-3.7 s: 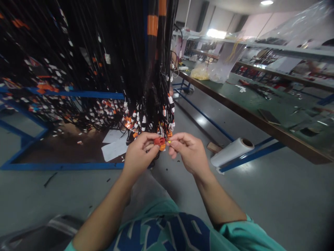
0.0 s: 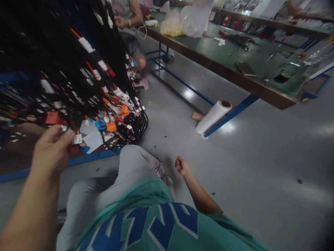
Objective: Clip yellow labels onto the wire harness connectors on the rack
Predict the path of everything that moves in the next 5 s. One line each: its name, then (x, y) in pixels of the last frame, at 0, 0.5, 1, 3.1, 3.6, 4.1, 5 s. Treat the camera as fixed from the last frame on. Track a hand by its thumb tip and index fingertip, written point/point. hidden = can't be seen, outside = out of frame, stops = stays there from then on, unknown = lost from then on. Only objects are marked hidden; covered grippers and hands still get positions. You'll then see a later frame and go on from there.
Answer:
handful of small yellow labels: hidden hidden hidden outside outside (56, 191) (105, 163)
left hand: (82, 130)/(74, 128) (110, 145)/(109, 144) (158, 124)/(162, 123) outside outside (51, 196)/(53, 195) (105, 166)/(113, 159)
right hand: (178, 156)/(176, 159) (174, 150)/(173, 153) (180, 139)/(180, 142) (86, 204)/(96, 200) (56, 205)/(76, 199) (50, 197)/(62, 191) (99, 162)/(112, 162)

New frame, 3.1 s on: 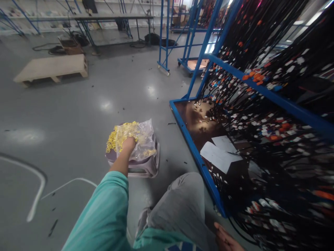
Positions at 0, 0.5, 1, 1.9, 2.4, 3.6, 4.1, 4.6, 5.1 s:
handful of small yellow labels: (130, 139) (146, 135) outside hidden hidden hidden hidden hidden hidden
left hand: (137, 141)/(134, 141) (150, 135)/(150, 135) outside unknown
right hand: (218, 228)/(214, 228) (236, 224)/(227, 224) outside unknown

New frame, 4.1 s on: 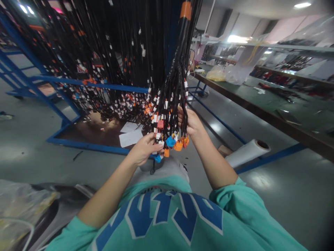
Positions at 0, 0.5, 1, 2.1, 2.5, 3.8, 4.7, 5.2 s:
black wire harness with orange and blue connectors: (164, 129) (160, 135) (159, 137) (153, 139) (147, 135) (158, 134) (165, 133) (166, 134)
handful of small yellow labels: hidden hidden hidden (184, 105) (178, 128) (167, 139) (174, 138) (174, 138)
left hand: (166, 146)/(164, 137) (163, 143)/(164, 143) (161, 158)/(161, 150) (150, 155)/(159, 139) (148, 147)/(153, 128) (160, 134)/(163, 126) (172, 130)/(173, 126) (171, 135)/(171, 131)
right hand: (176, 106)/(184, 113) (172, 108)/(180, 113) (175, 106)/(181, 112) (184, 104)/(188, 108) (176, 129)/(179, 129) (166, 138)/(167, 141) (175, 137)/(173, 138) (175, 138)/(176, 139)

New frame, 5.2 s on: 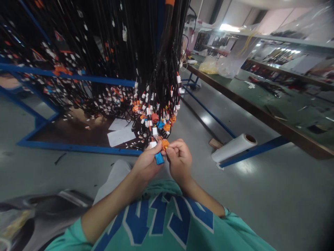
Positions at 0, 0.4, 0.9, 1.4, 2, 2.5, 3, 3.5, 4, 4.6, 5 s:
black wire harness with orange and blue connectors: (157, 141) (157, 141) (157, 141) (156, 144) (154, 145) (151, 145) (155, 149) (158, 149) (157, 150) (160, 149) (161, 149)
handful of small yellow labels: (166, 148) hidden hidden hidden hidden (173, 156) (172, 156) (170, 156) (168, 156) (169, 152) (170, 150)
left hand: (162, 141)/(162, 138) (167, 139)/(162, 141) (166, 140)/(160, 142) (164, 156)/(167, 138) (159, 157)/(162, 146) (155, 153)/(159, 145) (157, 156)/(159, 153) (158, 155)/(161, 153) (159, 152)/(160, 153) (162, 153)/(162, 147) (165, 152)/(161, 146)
right hand: (167, 147)/(168, 148) (165, 148)/(167, 145) (166, 148)/(168, 149) (180, 137)/(176, 138) (173, 150)/(165, 145) (172, 160)/(164, 149) (175, 152)/(170, 152) (171, 156)/(166, 158) (169, 157)/(167, 153) (171, 152)/(168, 153) (172, 150)/(168, 153)

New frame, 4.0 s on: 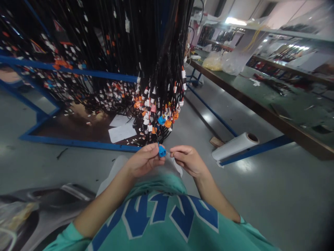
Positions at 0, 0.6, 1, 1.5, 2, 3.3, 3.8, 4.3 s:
black wire harness with orange and blue connectors: (160, 146) (163, 146) (164, 146) (165, 146) (165, 147) (166, 148) (170, 149) (180, 108)
left hand: (162, 149)/(163, 150) (165, 150)/(164, 144) (168, 149)/(164, 143) (169, 149)/(165, 143) (171, 150)/(164, 144) (172, 153)/(167, 147) (176, 163)/(174, 155) (157, 141)/(158, 138)
right hand: (173, 154)/(170, 150) (174, 150)/(171, 150) (175, 147)/(171, 150) (175, 146)/(172, 149) (174, 147)/(172, 151) (172, 150)/(173, 148) (176, 142)/(172, 145) (188, 133)/(179, 134)

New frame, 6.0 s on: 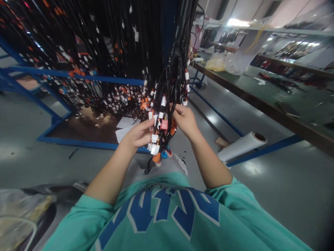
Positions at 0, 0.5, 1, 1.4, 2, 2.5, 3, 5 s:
black wire harness with wide white connector: (161, 129) (160, 129) (157, 132) (153, 124) (142, 118) (131, 126) (125, 130) (162, 127)
left hand: (159, 118)/(162, 122) (167, 131)/(167, 130) (159, 118)/(165, 132) (155, 108)/(160, 111) (146, 104)/(151, 105) (135, 109)/(141, 112) (128, 114)/(134, 116) (167, 128)/(174, 136)

